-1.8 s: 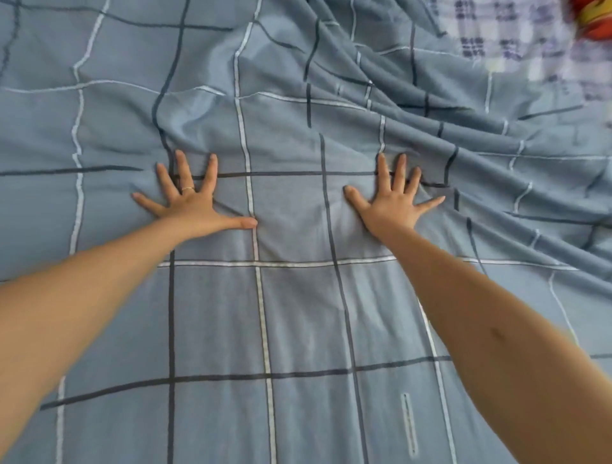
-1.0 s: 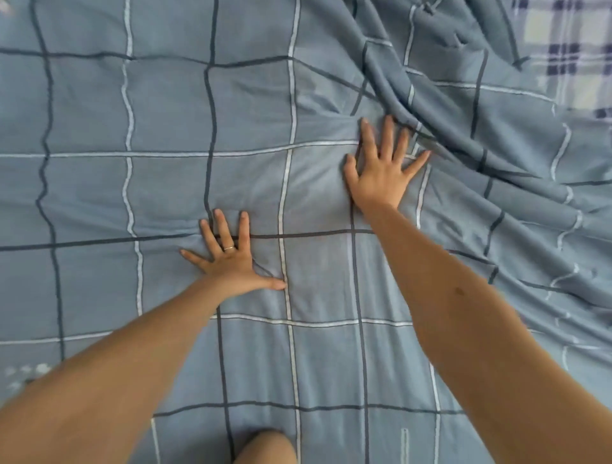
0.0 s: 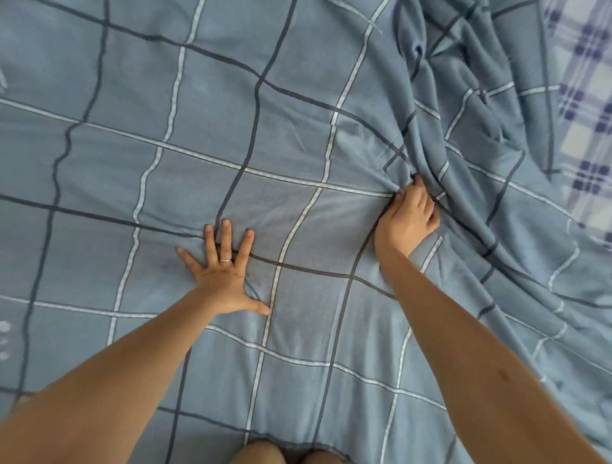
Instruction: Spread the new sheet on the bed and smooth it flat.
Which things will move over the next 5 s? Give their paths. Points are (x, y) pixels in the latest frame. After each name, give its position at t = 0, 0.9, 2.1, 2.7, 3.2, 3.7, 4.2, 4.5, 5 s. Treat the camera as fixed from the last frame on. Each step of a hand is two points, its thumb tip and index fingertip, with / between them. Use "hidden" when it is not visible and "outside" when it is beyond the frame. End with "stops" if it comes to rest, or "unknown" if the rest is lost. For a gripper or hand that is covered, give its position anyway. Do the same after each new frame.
blue grid-pattern bed sheet: (292, 234) (270, 208) (199, 108) (194, 85) (182, 86) (117, 71) (125, 128) (158, 159) (75, 51)
left hand: (274, 312)/(246, 226) (224, 175)/(199, 138) (150, 91)/(73, 15) (151, 88)/(70, 27) (152, 91)/(67, 4) outside (36, 166)/(53, 127) (78, 119)/(69, 93) outside
right hand: (403, 199)/(402, 193) (361, 136)/(382, 92) (209, 71)/(234, 40) (213, 77)/(239, 47) (213, 75)/(238, 46) (187, 28)/outside outside (218, 92)/(239, 89) outside

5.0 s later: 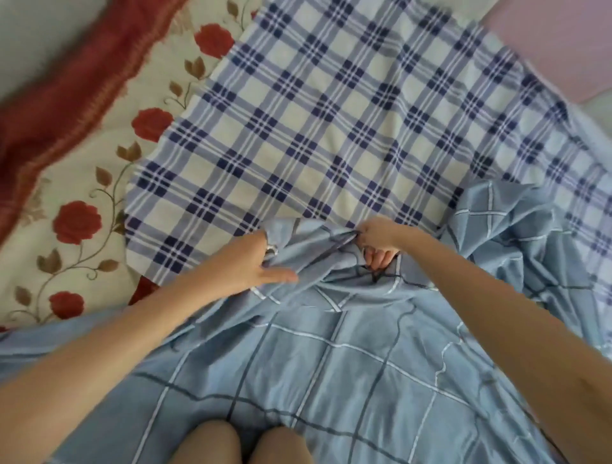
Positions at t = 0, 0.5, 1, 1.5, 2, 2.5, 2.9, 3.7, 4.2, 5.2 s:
blue grid-pattern bed sheet: (344, 344) (285, 211) (304, 334) (313, 326) (317, 348) (303, 298) (271, 161) (220, 231) (146, 261) (94, 336)
left hand: (291, 274)/(273, 263) (181, 64)/(178, 67) (216, 303)/(221, 283) (296, 298)/(279, 247) (232, 311)/(246, 317) (204, 199)/(217, 203) (279, 72)/outside (56, 211)/outside outside (44, 368)/outside
right hand: (361, 241)/(362, 252) outside (353, 297)/(343, 271) (357, 188)/(342, 181) (335, 327)/(370, 287) (383, 225)/(386, 238) (314, 20)/outside (269, 212)/(269, 172) (167, 261)/(207, 187) (139, 310)/(89, 271)

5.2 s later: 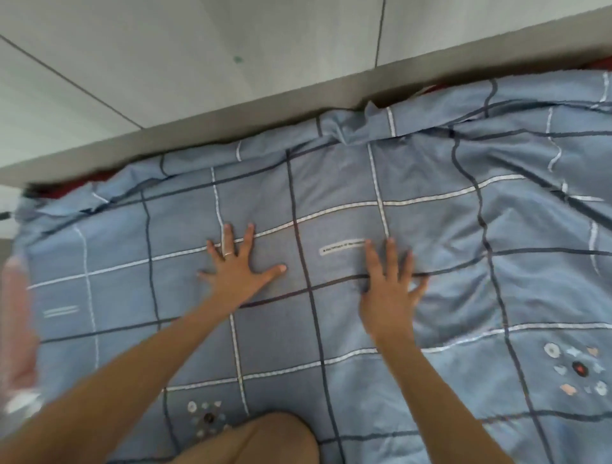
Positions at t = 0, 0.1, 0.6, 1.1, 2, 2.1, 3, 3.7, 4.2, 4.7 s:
blue grid-pattern bed sheet: (325, 282) (302, 272) (358, 279) (492, 259) (510, 234) (505, 233) (508, 290) (491, 369) outside outside
left hand: (284, 264)/(248, 222) (259, 230)/(226, 192) (363, 260)/(313, 234) (485, 285)/(390, 217) (496, 280)/(389, 219) (494, 279)/(389, 219) (489, 291)/(394, 219) outside/(552, 446) outside outside
right hand: (363, 300)/(374, 242) (306, 294)/(317, 236) (354, 265)/(346, 225) (589, 244)/(596, 210) outside outside outside outside outside outside

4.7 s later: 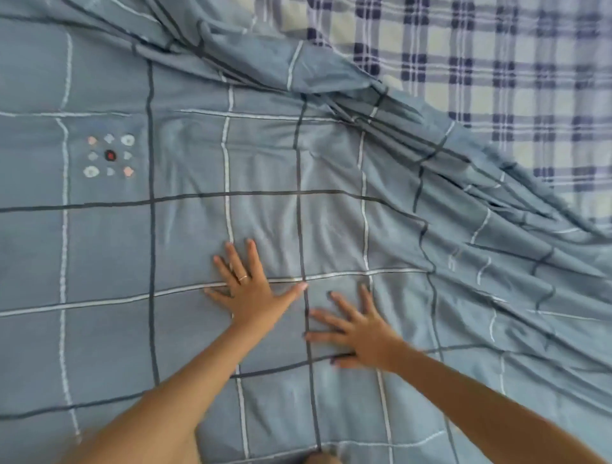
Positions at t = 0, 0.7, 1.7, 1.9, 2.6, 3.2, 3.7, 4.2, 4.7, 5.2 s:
blue grid-pattern bed sheet: (282, 244) (421, 262) (470, 217) (468, 219) (435, 230) (532, 271) outside outside outside outside
left hand: (309, 283)/(246, 237) (430, 247)/(342, 194) (431, 239)/(340, 193) (437, 237)/(339, 195) (431, 248)/(348, 193) (517, 240)/(550, 195) (603, 292)/(595, 261) (581, 298)/(603, 283) outside outside
right hand: (337, 367)/(309, 327) (441, 253)/(444, 221) (600, 108)/(592, 96) (521, 143)/(566, 100) (520, 171)/(541, 139) outside outside outside outside outside

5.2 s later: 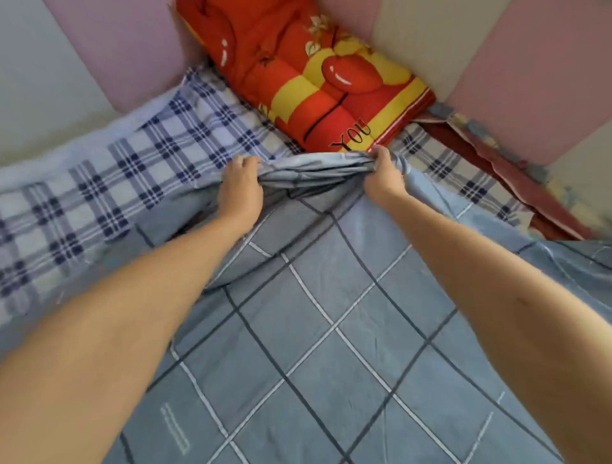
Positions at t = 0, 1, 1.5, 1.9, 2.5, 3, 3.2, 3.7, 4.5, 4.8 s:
blue grid-pattern bed sheet: (320, 320) (259, 321) (177, 293) (146, 256) (182, 234) (174, 239) (176, 238) (197, 225) (175, 256) (167, 270)
left hand: (252, 185)/(255, 163) (177, 281)/(154, 239) (89, 206)/(87, 205) (114, 154)/(99, 140) (194, 140)/(187, 140) (200, 242)/(206, 216) (177, 168)/(158, 152) (200, 137)/(199, 140) (150, 281)/(156, 247) (105, 216)/(88, 204)
right hand: (376, 176)/(373, 145) (292, 280)/(287, 239) (221, 254)/(234, 236) (225, 252)/(238, 234) (226, 254)/(236, 234) (225, 255)/(236, 235) (227, 254)/(237, 235) (227, 251)/(234, 231) (218, 257)/(230, 234) (218, 257)/(229, 233)

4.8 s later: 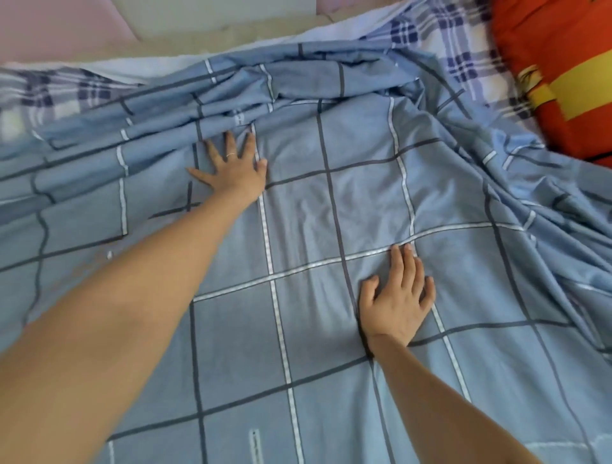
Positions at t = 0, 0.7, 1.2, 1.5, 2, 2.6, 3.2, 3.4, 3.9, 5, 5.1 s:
blue grid-pattern bed sheet: (306, 258) outside outside outside outside outside outside outside outside outside outside
left hand: (264, 158)/(251, 134) outside outside outside outside outside outside outside outside outside outside
right hand: (375, 276)/(398, 248) outside/(9, 436) outside outside outside outside outside outside outside outside outside

